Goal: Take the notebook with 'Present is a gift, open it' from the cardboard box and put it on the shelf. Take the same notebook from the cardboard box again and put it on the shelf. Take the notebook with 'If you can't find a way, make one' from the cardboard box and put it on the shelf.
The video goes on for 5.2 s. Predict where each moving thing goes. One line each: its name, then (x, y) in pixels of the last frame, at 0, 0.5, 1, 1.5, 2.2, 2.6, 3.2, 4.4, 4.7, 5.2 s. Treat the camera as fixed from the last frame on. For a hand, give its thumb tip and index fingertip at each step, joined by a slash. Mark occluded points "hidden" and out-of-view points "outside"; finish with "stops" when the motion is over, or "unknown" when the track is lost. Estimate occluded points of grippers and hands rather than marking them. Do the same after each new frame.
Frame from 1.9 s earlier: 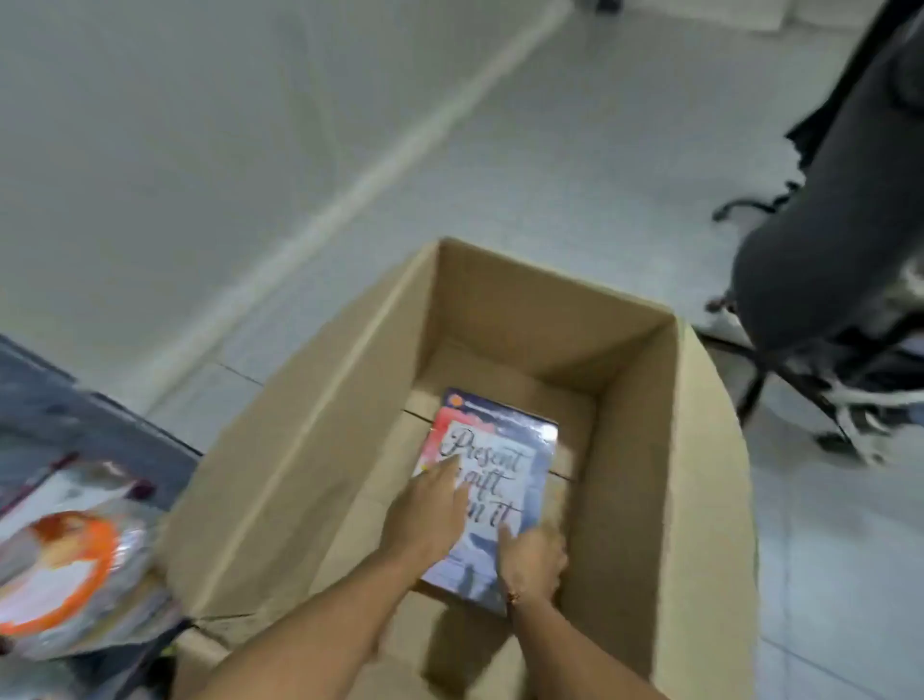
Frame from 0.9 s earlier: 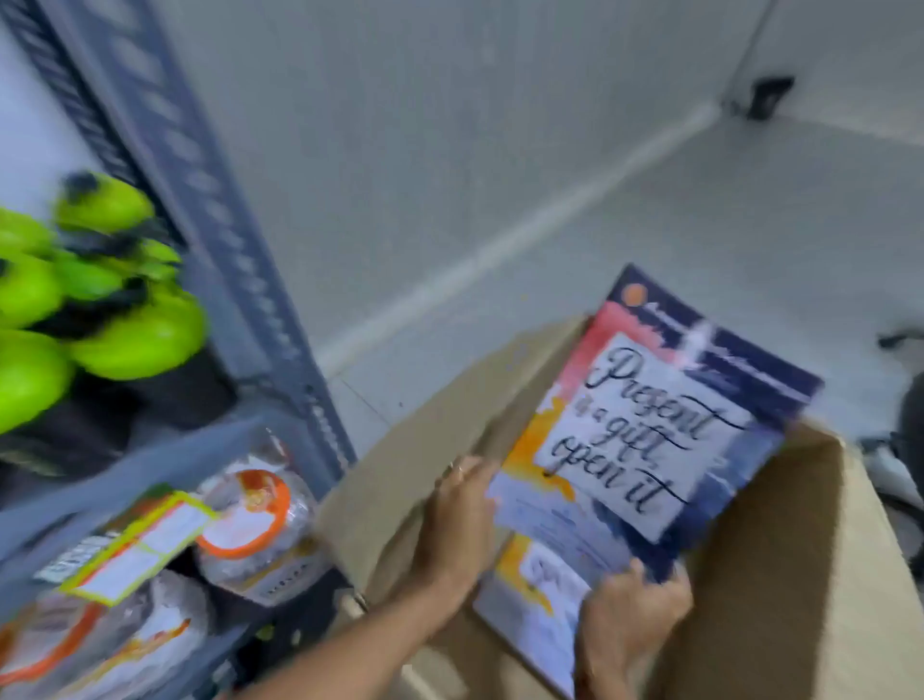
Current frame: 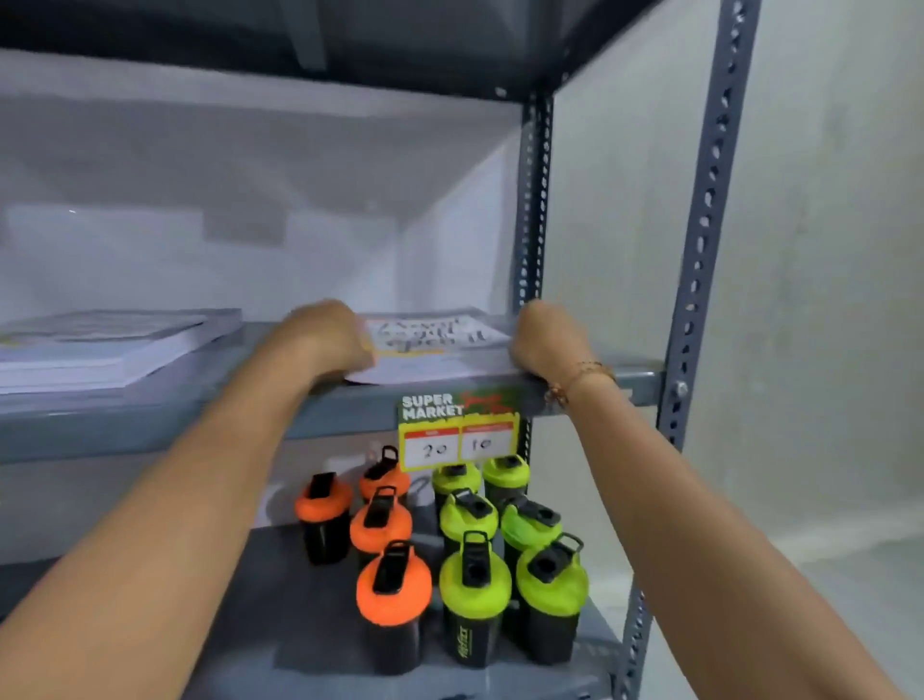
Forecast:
'Present is a gift, open it' notebook: outside outside outside outside (441, 254) (478, 371) (478, 371) (478, 371) hidden hidden
'If you can't find a way, make one' notebook: hidden hidden hidden outside hidden hidden outside (826, 443) (460, 243) (490, 353)
left hand: (356, 353)/(332, 344) outside outside outside (354, 327)/(351, 314) (427, 344)/(440, 338) outside (598, 577)/(562, 518) (359, 323)/(360, 297) (467, 365)/(479, 357)
right hand: (535, 333)/(527, 334) outside outside outside (547, 313)/(559, 297) (591, 348)/(591, 331) outside (854, 637)/outside (572, 307)/(586, 283) (608, 369)/(598, 352)

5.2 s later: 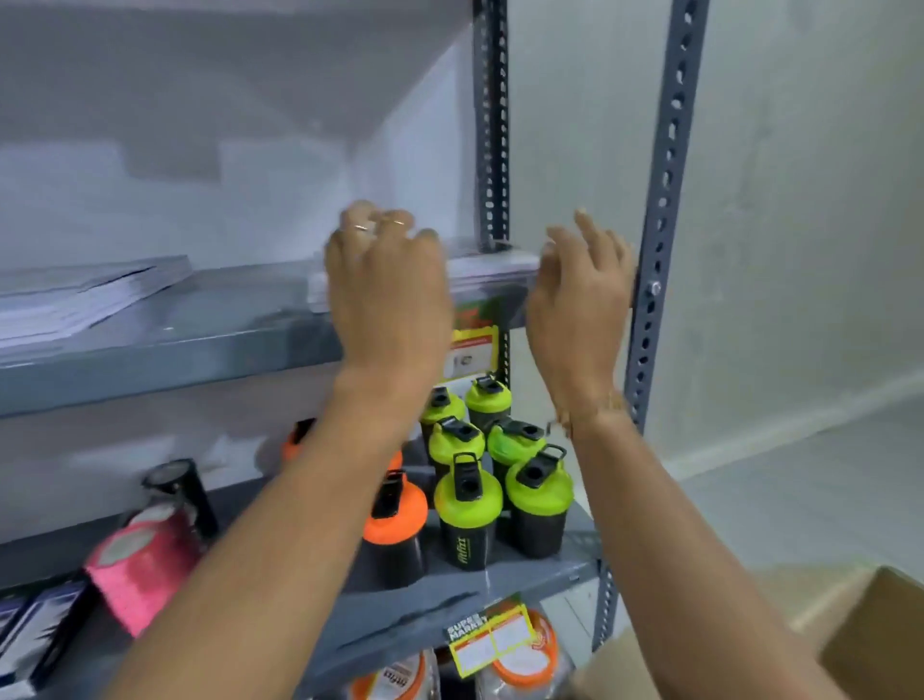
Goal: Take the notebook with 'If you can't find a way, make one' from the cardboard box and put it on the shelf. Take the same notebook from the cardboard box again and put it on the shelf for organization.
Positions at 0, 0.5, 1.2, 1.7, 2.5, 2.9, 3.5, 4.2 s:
'If you can't find a way, make one' notebook: hidden outside outside outside (412, 244) (413, 237) (419, 237) (423, 236)
left hand: (438, 277)/(450, 270) outside outside (794, 662)/(774, 599) (322, 244)/(317, 263) (364, 232)/(367, 264) (360, 261)/(333, 241) (363, 263)/(342, 270)
right hand: (583, 269)/(572, 253) outside outside outside (505, 221)/(506, 239) (478, 223)/(516, 270) (508, 257)/(510, 235) (514, 254)/(519, 231)

